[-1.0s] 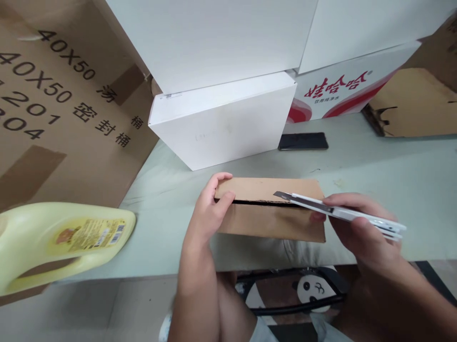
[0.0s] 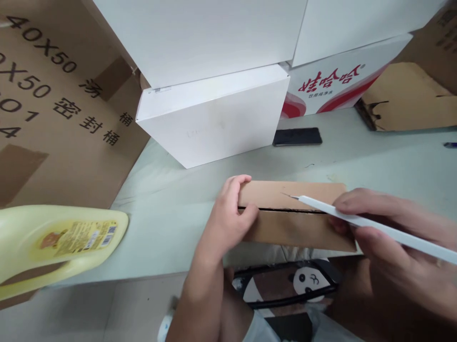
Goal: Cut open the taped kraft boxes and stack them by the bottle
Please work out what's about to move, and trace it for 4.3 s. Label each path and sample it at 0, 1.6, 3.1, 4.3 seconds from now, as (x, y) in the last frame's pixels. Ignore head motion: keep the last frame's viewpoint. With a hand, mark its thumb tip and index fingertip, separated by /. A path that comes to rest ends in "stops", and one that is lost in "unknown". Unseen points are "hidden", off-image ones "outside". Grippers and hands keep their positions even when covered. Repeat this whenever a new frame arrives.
taped kraft cardboard box: (294, 215) (269, 158) (294, 189) (300, 199)
white utility knife: hidden (371, 172) (337, 184) (377, 219)
left hand: (250, 203)/(252, 180) (212, 174)/(229, 173) (267, 187)/(265, 210) (311, 222)/(303, 186)

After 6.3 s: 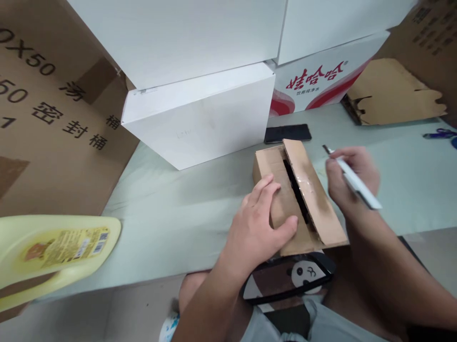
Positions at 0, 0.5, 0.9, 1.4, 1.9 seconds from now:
taped kraft cardboard box: (296, 198) (296, 197) (295, 195) (286, 194) (254, 185)
white utility knife: (353, 179) (338, 181) (328, 182) (317, 184) (317, 184)
left hand: (292, 218)/(281, 188) (288, 215)/(280, 187) (284, 211)/(277, 184) (272, 212)/(285, 196) (223, 192)/(212, 184)
right hand: (328, 166)/(329, 163) (301, 177)/(297, 173) (299, 185)/(289, 178) (314, 161)/(306, 152) (304, 168)/(297, 168)

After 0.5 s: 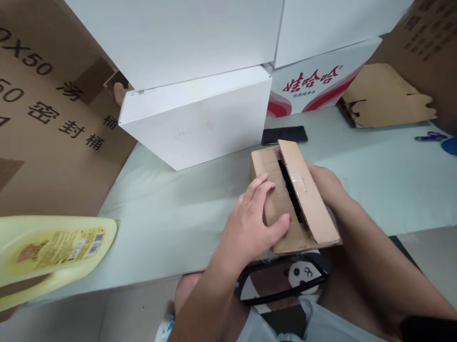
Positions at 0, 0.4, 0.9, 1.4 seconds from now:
taped kraft cardboard box: (291, 198) (291, 196) (282, 195) (251, 187)
white utility knife: (331, 182) (322, 183) (311, 185) (311, 185)
left hand: (284, 216)/(276, 188) (280, 212)/(273, 185) (268, 213)/(281, 197) (220, 193)/(209, 185)
right hand: (297, 178)/(293, 174) (295, 186)/(286, 179) (309, 163)/(301, 154) (299, 170)/(293, 169)

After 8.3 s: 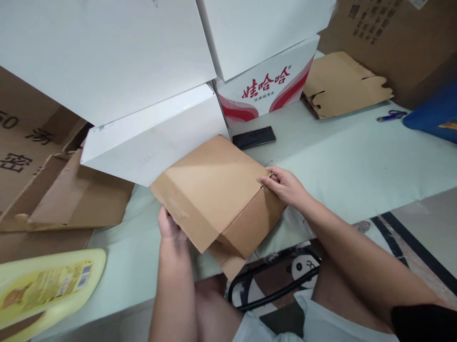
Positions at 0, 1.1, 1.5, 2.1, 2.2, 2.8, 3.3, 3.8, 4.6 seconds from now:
taped kraft cardboard box: (218, 201) (228, 209) (236, 189) (246, 162) (246, 164) (246, 165) (234, 186) (235, 187) (188, 155)
left hand: (165, 195)/(176, 197) (179, 199)/(183, 198) (175, 196)/(176, 201) unknown

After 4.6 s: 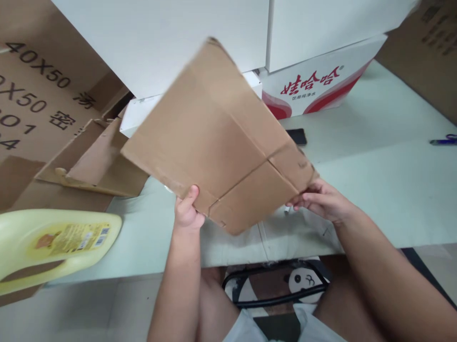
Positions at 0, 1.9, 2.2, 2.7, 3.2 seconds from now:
taped kraft cardboard box: (218, 141) (360, 105) (360, 105) (360, 105) hidden
open-flapped kraft cardboard box: (96, 160) (96, 160) (96, 160) (96, 160) (107, 158)
left hand: (197, 185)/(195, 171) (236, 202)/(213, 206) (205, 206)/(186, 213) (73, 253)/(75, 269) (39, 262)/(57, 274)
right hand: (300, 197)/(290, 186) (354, 108)/(355, 109) (289, 173)/(299, 177) (124, 202)/(119, 198) (91, 180)/(89, 179)

